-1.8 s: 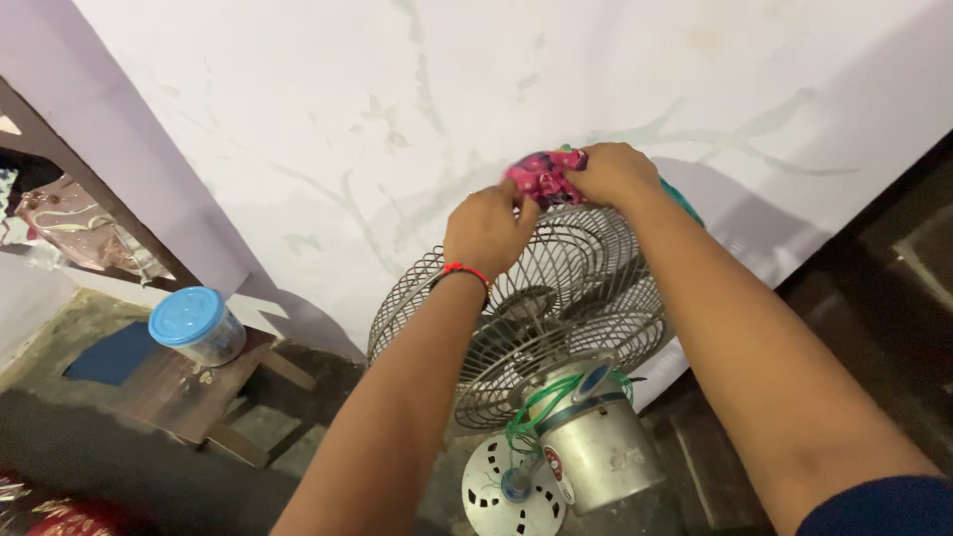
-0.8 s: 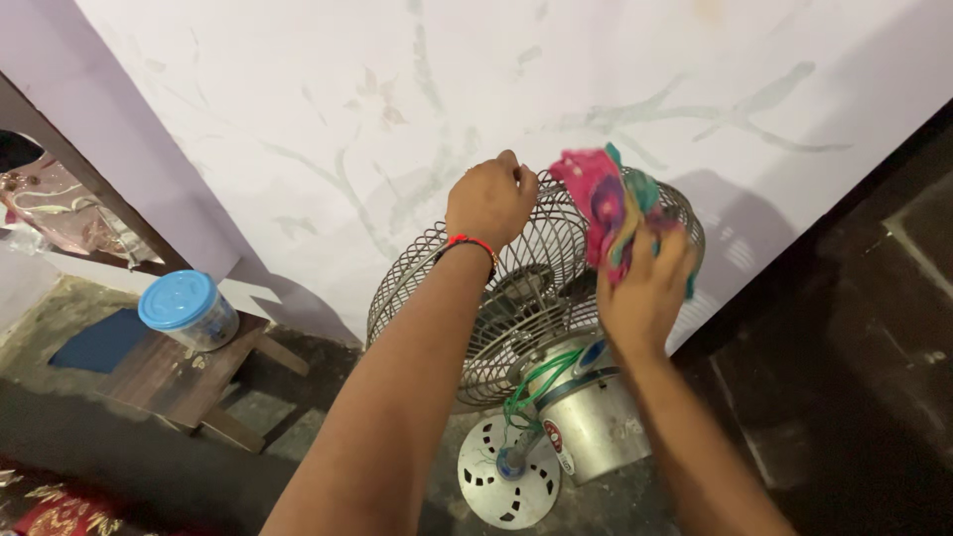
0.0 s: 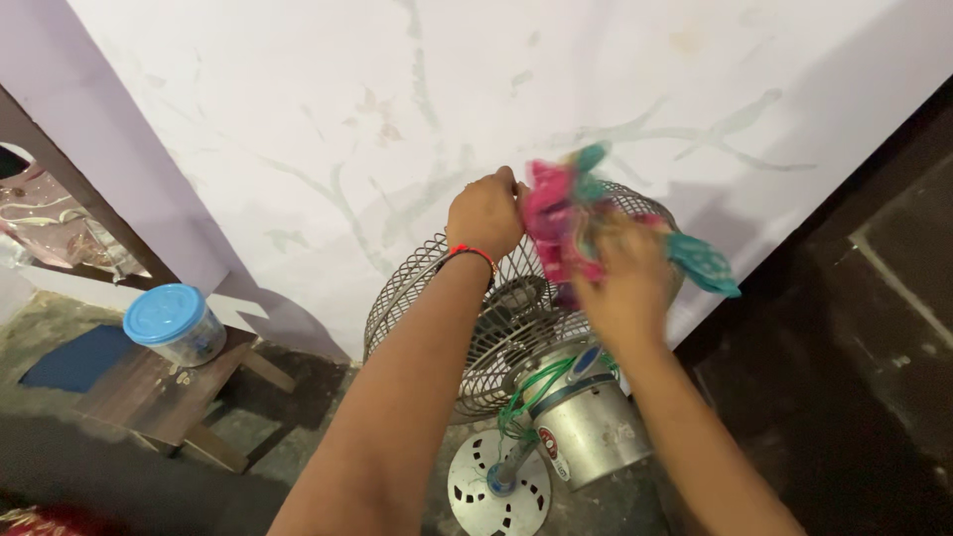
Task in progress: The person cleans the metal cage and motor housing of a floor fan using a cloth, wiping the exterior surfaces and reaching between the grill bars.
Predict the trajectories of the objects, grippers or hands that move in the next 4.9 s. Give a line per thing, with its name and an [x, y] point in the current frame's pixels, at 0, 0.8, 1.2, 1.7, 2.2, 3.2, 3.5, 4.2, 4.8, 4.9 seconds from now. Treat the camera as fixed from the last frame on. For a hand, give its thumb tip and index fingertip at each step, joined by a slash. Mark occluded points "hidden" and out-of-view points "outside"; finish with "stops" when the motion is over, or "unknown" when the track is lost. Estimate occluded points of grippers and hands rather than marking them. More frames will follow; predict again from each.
pink and teal patterned cloth: [584, 226] [530, 170] [534, 165] [561, 189] [597, 328] [582, 215] [594, 252] [623, 283] [623, 220] [621, 227]
right hand: [573, 261]/[589, 217] [531, 161]/[543, 166] [536, 167]/[550, 155] [562, 223]/[577, 178] [577, 351]/[600, 328] [559, 276]/[558, 220] [558, 296]/[582, 261] [631, 283]/[652, 247] [611, 227]/[623, 199] [609, 242]/[628, 214]

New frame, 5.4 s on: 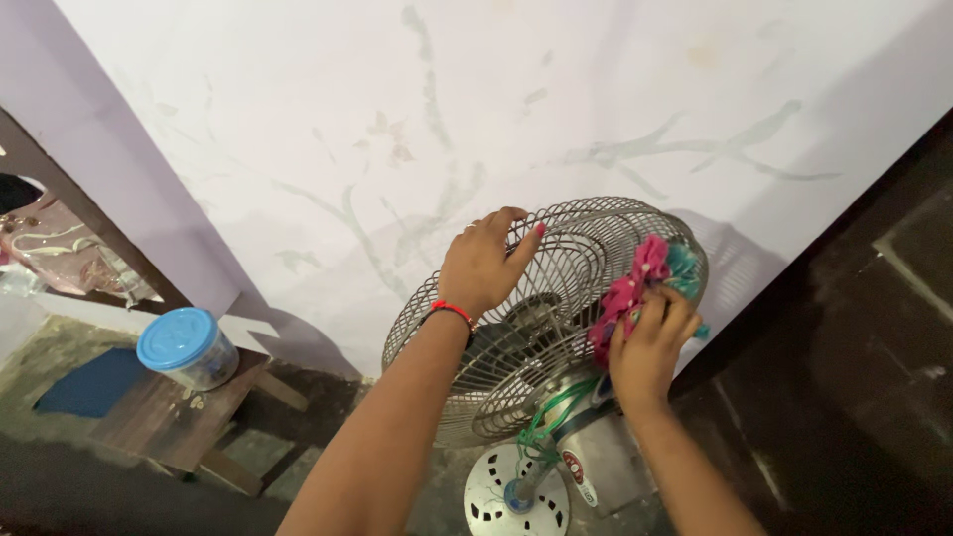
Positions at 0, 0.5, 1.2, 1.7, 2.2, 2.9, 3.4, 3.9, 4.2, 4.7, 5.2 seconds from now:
pink and teal patterned cloth: [645, 287] [675, 259] [657, 256] [660, 278] [643, 337] [664, 255] [666, 273] [655, 315] [652, 340] [676, 258] [683, 270]
right hand: [622, 321]/[644, 293] [700, 250]/[705, 218] [652, 273]/[664, 238] [639, 321]/[664, 276] [641, 359]/[650, 330] [657, 260]/[667, 231] [653, 293]/[675, 261] [651, 332]/[666, 311] [668, 337]/[672, 326] [685, 228]/[687, 217] [690, 268]/[699, 256]

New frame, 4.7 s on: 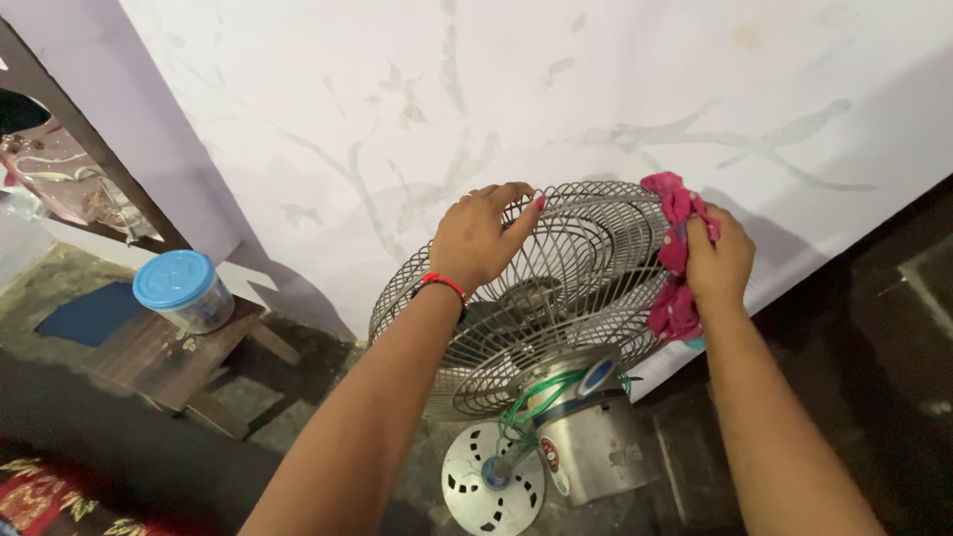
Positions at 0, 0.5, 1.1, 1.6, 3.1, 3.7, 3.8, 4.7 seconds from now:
pink and teal patterned cloth: [677, 250] [682, 261] [666, 329] [570, 239] [592, 283] [594, 319] [591, 320] [570, 302]
left hand: [538, 206]/[527, 199] [540, 205]/[530, 198] [544, 207]/[534, 203] [533, 221]/[528, 203] [546, 204]/[539, 199] [532, 203]/[527, 198] [518, 207]/[511, 200] [522, 217]/[507, 203]
right hand: [690, 220]/[695, 209] [690, 260]/[701, 249] [687, 310]/[692, 306] [543, 265]/[553, 228] [575, 339]/[577, 306] [592, 360]/[591, 341] [605, 350]/[603, 334] [553, 350]/[549, 313]

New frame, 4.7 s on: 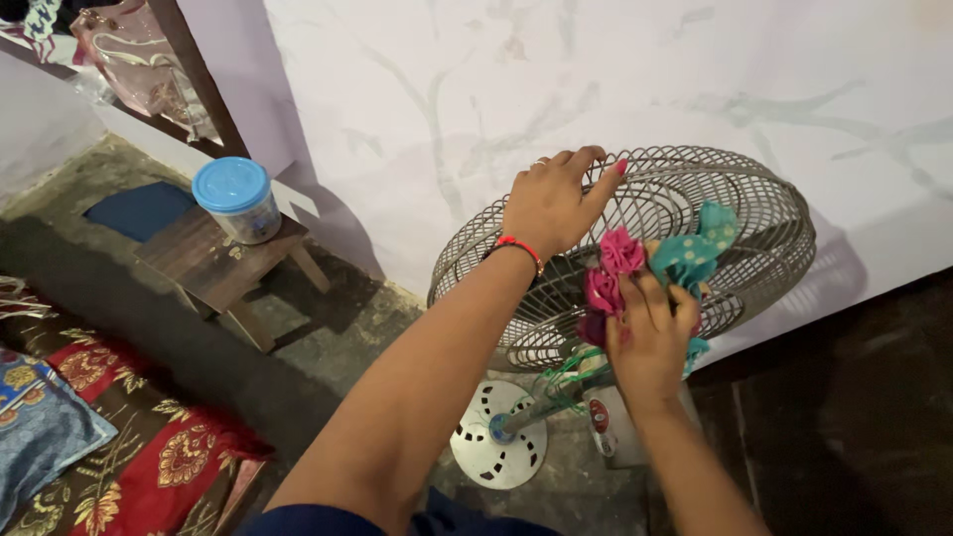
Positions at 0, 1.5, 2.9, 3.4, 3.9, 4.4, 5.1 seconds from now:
pink and teal patterned cloth: [646, 271] [624, 287] [614, 280] [608, 276] [608, 288] [605, 285] [599, 293]
right hand: [617, 317]/[624, 279] [612, 305]/[624, 258] [600, 291]/[609, 256] [599, 288]/[612, 265] [604, 295]/[611, 264] [597, 300]/[599, 266] [592, 301]/[595, 273]

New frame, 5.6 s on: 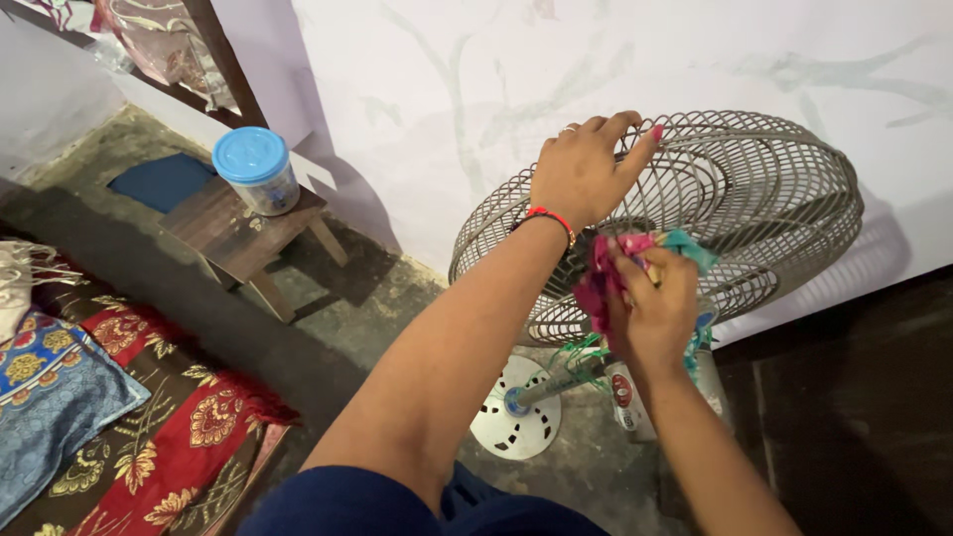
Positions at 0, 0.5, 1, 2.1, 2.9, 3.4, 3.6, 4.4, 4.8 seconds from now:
pink and teal patterned cloth: [624, 268] [613, 262] [612, 270] [598, 297] [583, 287] [621, 298] [672, 304] [735, 302] [637, 297]
left hand: [655, 139]/[633, 118] [626, 166]/[620, 122] [601, 172]/[584, 142] stops
right hand: [615, 283]/[615, 251] [606, 288]/[602, 253] [601, 294]/[604, 256] [591, 313]/[583, 274] [575, 307]/[561, 262] [633, 294]/[620, 263] [690, 274]/[691, 248] [800, 251]/[820, 236] [630, 302]/[650, 276]

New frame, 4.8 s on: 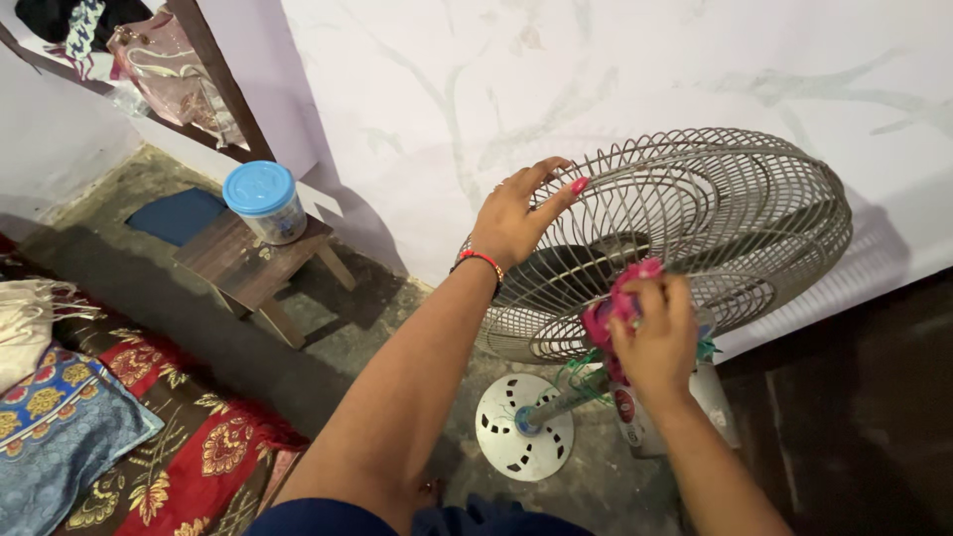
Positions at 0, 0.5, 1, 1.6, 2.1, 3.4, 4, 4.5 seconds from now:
pink and teal patterned cloth: [625, 308] [677, 324] [635, 326] [594, 336] [703, 320] [684, 334] [697, 319] [692, 317]
right hand: [620, 313]/[637, 287] [718, 282]/[736, 274] [631, 315]/[648, 291] [605, 343]/[600, 307] [756, 295]/[785, 267] [741, 274]/[755, 273] [785, 266]/[798, 260] [734, 249]/[755, 232]

